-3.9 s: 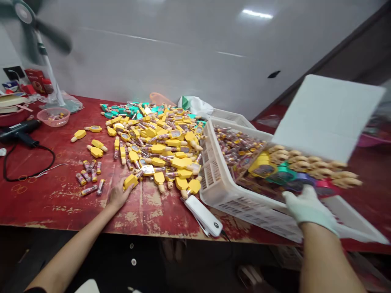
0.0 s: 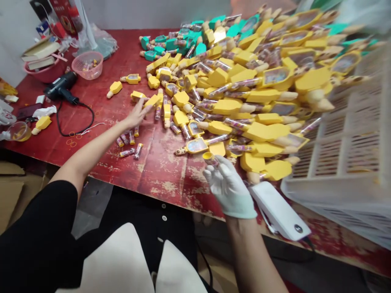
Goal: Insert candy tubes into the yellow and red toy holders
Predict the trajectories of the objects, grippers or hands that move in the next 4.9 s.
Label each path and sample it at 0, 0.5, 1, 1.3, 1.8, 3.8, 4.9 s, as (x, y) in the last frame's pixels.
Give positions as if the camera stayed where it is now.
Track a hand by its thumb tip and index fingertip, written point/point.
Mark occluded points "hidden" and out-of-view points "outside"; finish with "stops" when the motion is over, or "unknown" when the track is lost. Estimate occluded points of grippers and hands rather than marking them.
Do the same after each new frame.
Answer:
yellow giraffe toy holder: (152, 101) (170, 202) (156, 251) (159, 247) (158, 246) hidden hidden
yellow giraffe toy holder: (137, 96) (137, 96) hidden hidden hidden (140, 158) (152, 182)
candy tube with yellow cap: (211, 160) (200, 202) (183, 268) (187, 263) (176, 258) hidden hidden
candy tube with yellow cap: hidden hidden hidden hidden hidden (180, 166) (171, 191)
left hand: (153, 107)/(153, 103) (178, 207)/(175, 204) (165, 273)/(155, 258) (169, 270)/(153, 246) (166, 263)/(152, 243) (140, 144)/(141, 147) (153, 157)/(150, 159)
right hand: (219, 164)/(215, 160) (201, 208)/(196, 196) (186, 272)/(183, 263) (176, 260)/(187, 270) (170, 264)/(184, 269) (167, 171)/(175, 162) (163, 190)/(167, 194)

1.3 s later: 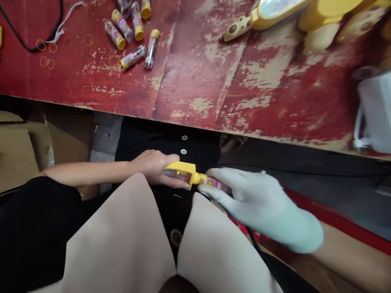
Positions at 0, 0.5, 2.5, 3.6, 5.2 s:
yellow giraffe toy holder: hidden hidden (153, 51) (180, 61) hidden
candy tube with yellow cap: (214, 183) (199, 180) hidden hidden hidden
candy tube with yellow cap: hidden hidden (238, 32) (206, 96) hidden
left hand: (190, 190)/(170, 172) (186, 185)/(169, 170) (142, 21)/(144, 28) outside/(167, 17) unknown
right hand: (200, 182)/(210, 188) (192, 186)/(207, 188) (201, 56)/(222, 29) (192, 94)/(196, 106) outside

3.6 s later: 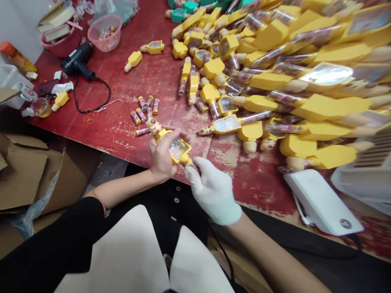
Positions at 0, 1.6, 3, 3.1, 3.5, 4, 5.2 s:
yellow giraffe toy holder: (134, 59) hidden (186, 224) (187, 222) (186, 200) (218, 132) hidden
candy tube with yellow cap: hidden hidden (204, 249) (210, 246) (193, 212) (228, 150) hidden
right hand: (183, 164)/(186, 170) (158, 102)/(157, 101) (205, 254)/(203, 250) (201, 245)/(205, 251) (190, 218)/(196, 215) (227, 150)/(220, 158) (181, 96)/(182, 93)

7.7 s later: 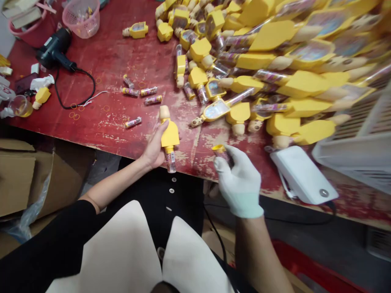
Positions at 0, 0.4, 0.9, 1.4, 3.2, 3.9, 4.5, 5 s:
yellow giraffe toy holder: (170, 135) (178, 53) hidden hidden hidden hidden hidden hidden
yellow giraffe toy holder: (138, 30) (138, 30) (138, 30) (138, 30) (140, 22) (135, 80) (173, 134) (172, 184)
yellow giraffe toy holder with tube: (216, 111) (216, 111) (216, 111) (182, 89) (172, 100) stops
yellow giraffe toy holder: (238, 113) (238, 113) (218, 107) (201, 103) (196, 106) stops
candy tube with yellow cap: (219, 152) (218, 153) (223, 156) (233, 156) (234, 136) (230, 132) (219, 136) (195, 193)
left hand: (168, 119)/(173, 126) (162, 60)/(174, 61) (252, 129)/(249, 112) (185, 118)/(198, 105) (148, 30)/(140, 16) (139, 87)/(143, 74) (185, 143)/(179, 132) (185, 205)/(175, 193)
right hand: (213, 158)/(216, 147) (215, 157)/(217, 149) (219, 159)/(223, 151) (230, 158)/(231, 148) (226, 137)/(232, 132) (224, 132)/(231, 128) (214, 141)/(213, 127) (192, 197)/(192, 188)

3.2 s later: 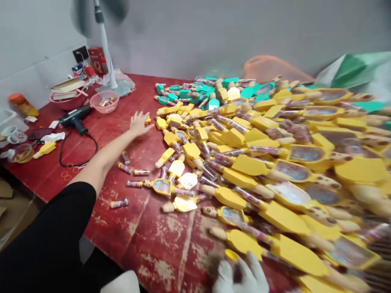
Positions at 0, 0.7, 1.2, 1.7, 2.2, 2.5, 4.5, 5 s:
yellow giraffe toy holder: (147, 120) (135, 157) (153, 265) outside outside outside hidden hidden
yellow giraffe toy holder: hidden hidden hidden hidden hidden hidden (125, 176) outside
candy tube with yellow cap: (232, 260) (226, 256) (209, 290) outside outside outside hidden hidden
candy tube with yellow cap: hidden hidden hidden hidden hidden hidden (151, 150) outside
left hand: (153, 124)/(149, 113) (138, 162)/(144, 152) (164, 290)/(163, 253) outside outside outside (118, 177)/(128, 176) outside
right hand: (223, 259)/(230, 251) (219, 254)/(227, 247) outside/(202, 265) outside outside outside (147, 158)/(150, 154) outside

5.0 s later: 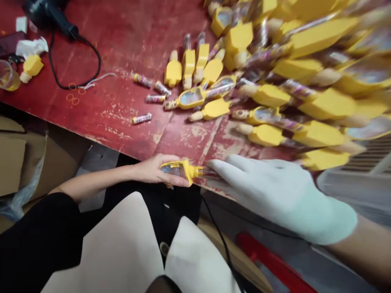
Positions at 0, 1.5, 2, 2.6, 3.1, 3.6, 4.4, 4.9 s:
yellow giraffe toy holder: outside outside outside (113, 107) (159, 183) (159, 219) (169, 190) hidden
candy tube with yellow cap: hidden hidden hidden (166, 86) (186, 177) (182, 224) (187, 195) hidden
left hand: (190, 189)/(185, 177) (165, 36)/(155, 12) outside (108, 97)/(129, 117) (174, 197)/(169, 183) (169, 243)/(161, 224) (176, 206)/(167, 187) (149, 92)/(148, 87)
right hand: (211, 178)/(214, 175) (331, 128)/(294, 122) (196, 55)/(188, 54) (167, 93)/(164, 88) (185, 184)/(181, 172) (193, 227)/(187, 229) (177, 196)/(180, 195) (268, 101)/(259, 91)

